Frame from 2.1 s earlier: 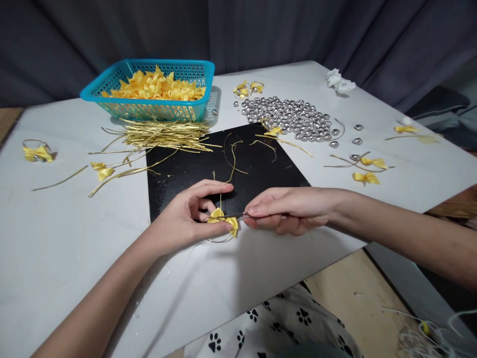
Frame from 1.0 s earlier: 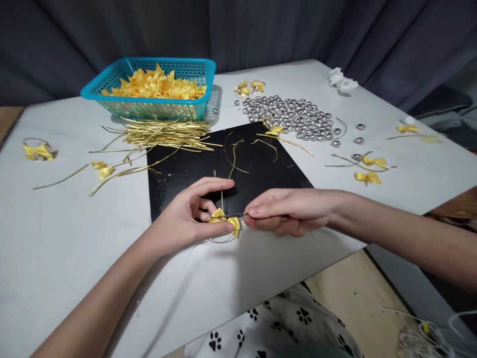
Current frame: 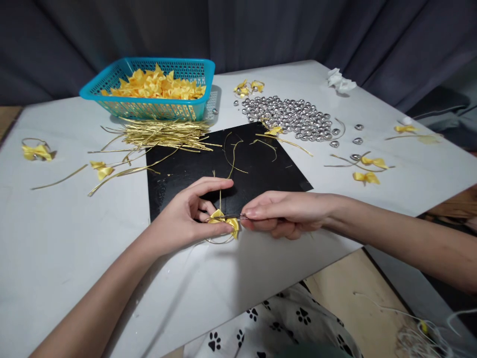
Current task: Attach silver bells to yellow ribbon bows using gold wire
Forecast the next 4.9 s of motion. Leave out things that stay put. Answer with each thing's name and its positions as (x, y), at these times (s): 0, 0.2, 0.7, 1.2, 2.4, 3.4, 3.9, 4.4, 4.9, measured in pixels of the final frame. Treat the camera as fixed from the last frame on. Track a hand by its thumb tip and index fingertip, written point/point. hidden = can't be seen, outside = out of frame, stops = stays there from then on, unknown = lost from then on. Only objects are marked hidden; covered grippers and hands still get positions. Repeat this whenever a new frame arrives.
pink thread snips: (247, 218) (246, 218) (244, 218) (246, 216) (256, 176) stops
yellow ribbon bow with silver bell: (224, 223) (224, 223) (224, 223) (225, 222) (223, 224) (227, 209) (229, 189) (223, 188) (223, 189)
left hand: (234, 229)/(235, 187) (234, 229)/(235, 188) (234, 229)/(236, 188) (234, 229)/(234, 186) (235, 231)/(235, 185) (240, 217)/(222, 171) (218, 192)/(211, 171) (221, 182)/(214, 190) (219, 180)/(212, 188)
right hand: (242, 213)/(252, 228) (240, 212)/(251, 229) (240, 211)/(249, 229) (241, 212)/(252, 229) (230, 227)/(230, 229) (228, 211)/(227, 204) (232, 191)/(223, 189) (236, 191)/(231, 187) (238, 187)/(240, 194)

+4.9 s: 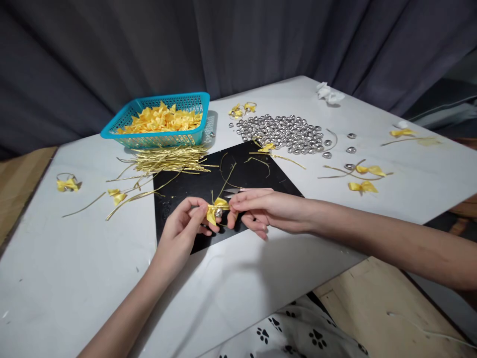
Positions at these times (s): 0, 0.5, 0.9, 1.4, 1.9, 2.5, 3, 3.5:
yellow ribbon bow with silver bell: (218, 210) (217, 208) (222, 199) (221, 207) (230, 199) (225, 215) (224, 208) (229, 211)
left hand: (213, 203)/(209, 209) (211, 203)/(208, 210) (211, 205)/(199, 197) (221, 209)/(229, 214) (224, 214)/(226, 219) (215, 212)/(218, 222) (215, 209)/(214, 226) (222, 210)/(224, 219)
right hand: (230, 208)/(233, 214) (231, 203)/(225, 198) (225, 202)/(230, 200) (226, 205)/(226, 196) (232, 189)/(233, 195) (234, 213)/(240, 219) (236, 200)/(239, 211) (226, 205)/(233, 211)

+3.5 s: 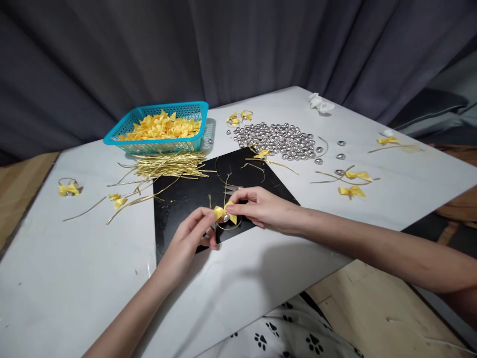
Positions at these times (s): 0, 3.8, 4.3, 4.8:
long gold wire: (225, 194) (225, 194) (225, 194) (227, 209)

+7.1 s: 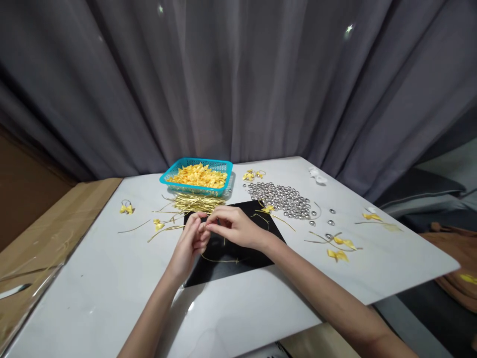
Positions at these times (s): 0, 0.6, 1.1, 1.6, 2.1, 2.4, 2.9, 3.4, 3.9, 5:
left hand: (204, 217)/(206, 219) (208, 220)/(210, 227) (214, 226)/(216, 234) (211, 225)/(214, 220) (211, 227)/(212, 224) (210, 227)/(213, 232) (213, 230)/(215, 237) (207, 227)/(212, 223) (216, 231)/(214, 228) (210, 229)/(211, 233)
right hand: (208, 226)/(208, 228) (219, 218)/(219, 216) (218, 223)/(216, 226) (220, 224)/(217, 226) (222, 225)/(218, 226) (217, 229)/(214, 228) (218, 229)/(212, 230) (218, 228)/(214, 230) (219, 230)/(213, 230) (211, 230)/(211, 230)

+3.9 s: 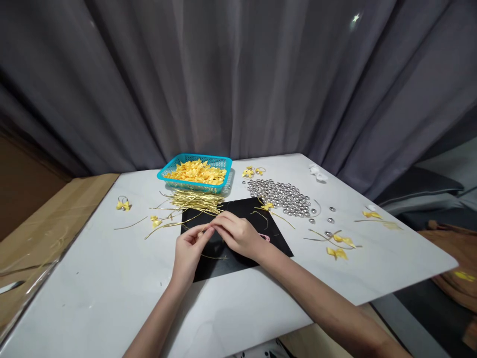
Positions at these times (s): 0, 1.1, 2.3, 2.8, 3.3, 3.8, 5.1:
long gold wire: (203, 249) (206, 245) (210, 243) (211, 242) (210, 242) (208, 242) (214, 229)
right hand: (217, 227)/(211, 228) (208, 227)/(209, 227) (208, 226)/(212, 226) (210, 225)/(212, 226) (209, 226)/(211, 227) (213, 231)/(211, 230) (218, 214)/(220, 216)

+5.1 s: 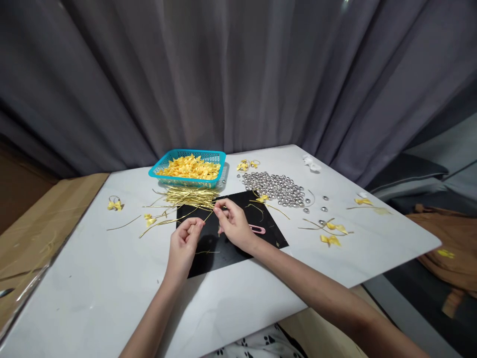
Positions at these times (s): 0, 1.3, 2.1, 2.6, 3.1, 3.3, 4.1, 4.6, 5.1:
long gold wire: (203, 224) (156, 269) (168, 251) stops
yellow ribbon bow: hidden hidden hidden hidden (203, 203) (217, 219) (217, 225) (213, 227) (212, 226)
left hand: (205, 220)/(203, 226) (153, 284)/(153, 292) (131, 272)/(131, 272) unknown
right hand: (212, 209)/(214, 210) (212, 200)/(214, 201) (212, 194)/(214, 189) (182, 164)/(185, 161) (196, 196)/(198, 196) (209, 222)/(212, 218) (218, 216)/(221, 216) (215, 224)/(217, 223) (215, 224)/(218, 222)

